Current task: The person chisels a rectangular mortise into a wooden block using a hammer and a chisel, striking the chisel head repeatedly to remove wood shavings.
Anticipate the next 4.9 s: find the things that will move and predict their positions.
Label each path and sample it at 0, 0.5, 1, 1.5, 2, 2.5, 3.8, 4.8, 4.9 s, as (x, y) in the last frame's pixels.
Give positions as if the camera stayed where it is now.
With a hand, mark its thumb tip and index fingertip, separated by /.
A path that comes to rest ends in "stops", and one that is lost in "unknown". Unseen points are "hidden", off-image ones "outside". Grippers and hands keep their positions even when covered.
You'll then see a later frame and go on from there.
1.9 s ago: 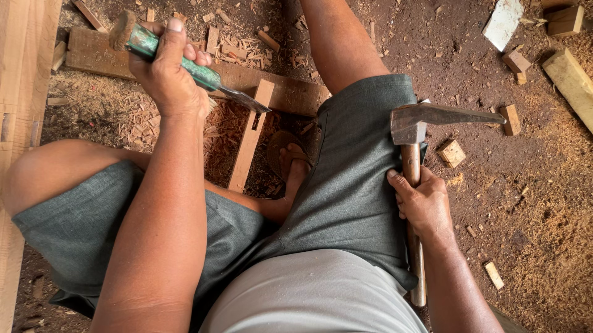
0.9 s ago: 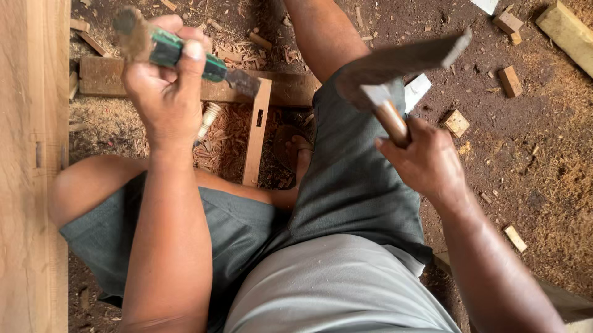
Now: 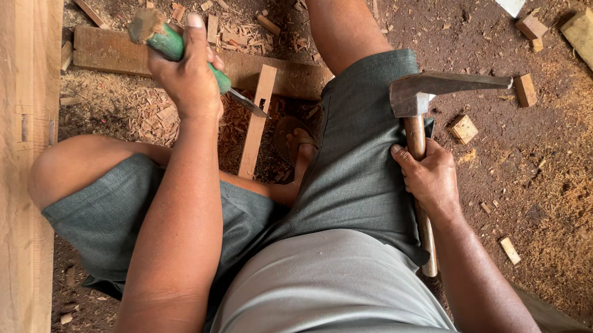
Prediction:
green-handled chisel: (199, 65) (233, 78) (237, 67) (236, 81) (235, 79) (238, 75) (238, 85) (241, 90) (243, 88)
adze hammer with wooden handle: (415, 137) (290, 73) (414, 155) (421, 151) stops
left hand: (192, 19)/(188, 34) (257, 69)/(248, 67) (267, 64)/(251, 68) (254, 68)/(247, 71) (257, 63)/(247, 72) (268, 64)/(255, 74) (267, 76)/(258, 82) (274, 83)/(266, 85) (277, 81)/(268, 84)
right hand: (394, 150)/(407, 158) (305, 106)/(333, 93) (398, 170)/(412, 175) (401, 159)/(410, 166) stops

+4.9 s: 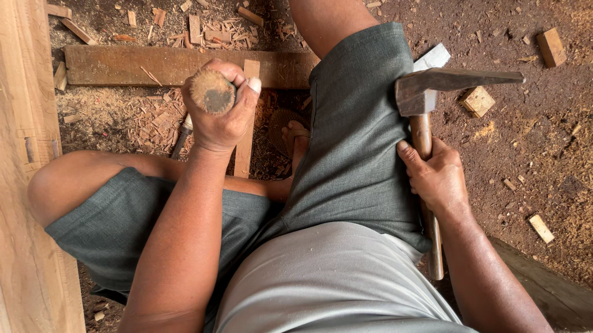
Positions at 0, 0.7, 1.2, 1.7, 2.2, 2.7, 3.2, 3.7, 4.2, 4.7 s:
green-handled chisel: (216, 93) hidden hidden hidden (179, 88) (200, 101) (199, 102) (200, 104) (202, 86) hidden
adze hammer with wooden handle: (421, 137) (278, 106) (283, 99) (282, 89) (389, 117) (403, 125) (403, 123) (404, 124) (379, 116) (284, 97)
left hand: (252, 81)/(243, 86) (257, 79)/(255, 61) (259, 72)/(259, 66) (260, 70)/(257, 51) (196, 73)/(188, 75) (224, 91)/(218, 91) (226, 94)/(219, 91) (227, 96)/(219, 93) (233, 81)/(226, 76) (244, 81)/(242, 63)
right hand: (398, 146)/(410, 156) (298, 137)/(325, 126) (300, 117)/(317, 108) (304, 118)/(327, 114) (373, 135)/(395, 136) (382, 141)/(399, 146) (380, 140)/(397, 143) (381, 141)/(398, 149) (361, 136)/(381, 136) (294, 115)/(316, 105)

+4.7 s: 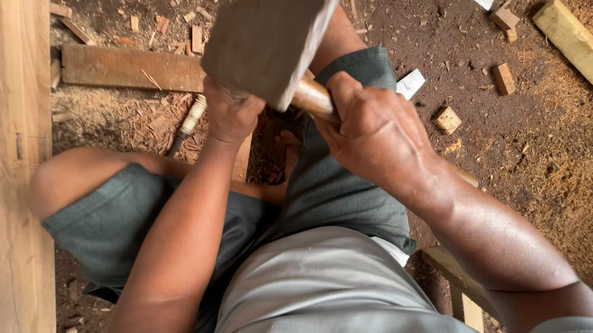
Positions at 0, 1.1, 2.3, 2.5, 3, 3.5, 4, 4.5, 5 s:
green-handled chisel: hidden (218, 67) hidden hidden (230, 65) (235, 59) (252, 62) (246, 62) (248, 90)
adze hammer with wooden handle: (310, 95) (414, 133) (317, 94) (328, 108) (413, 124) (414, 119) (408, 122) (405, 122) (311, 86)
left hand: (266, 82)/(263, 66) (247, 64)/(241, 77) (297, 87)/(294, 66) (294, 87)/(290, 73) (265, 65)/(255, 74) (268, 52)/(262, 69) (280, 61)/(272, 60) (277, 61)/(267, 75) (283, 80)/(278, 68)
right hand: (319, 112)/(340, 104) (396, 149)/(410, 161) (334, 119)/(356, 115) (334, 117)/(352, 110) (390, 130)/(399, 114) (395, 138)/(409, 143) (387, 138)/(399, 142) (385, 138)/(397, 143) (321, 112)/(347, 107)

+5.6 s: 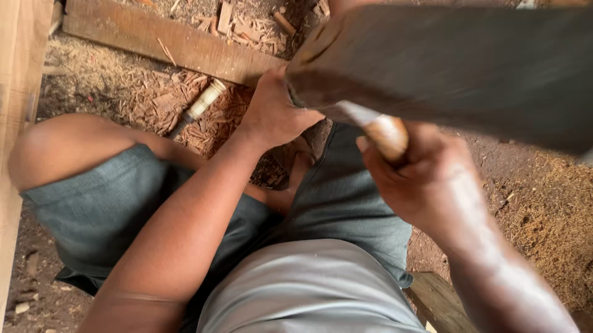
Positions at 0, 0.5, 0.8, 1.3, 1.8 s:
green-handled chisel: (295, 94) (286, 72) (280, 56) (285, 41) (302, 50)
adze hammer with wooden handle: (382, 130) (346, 126) (422, 145) (439, 148) (431, 150)
left hand: (334, 107)/(331, 87) (329, 124)/(330, 98) (310, 76)/(299, 76) (321, 56)/(312, 54) (332, 63)/(321, 64)
right hand: (367, 149)/(381, 143) (357, 143)/(375, 142) (401, 162)/(417, 169) (418, 163)/(426, 172) (408, 163)/(418, 170)

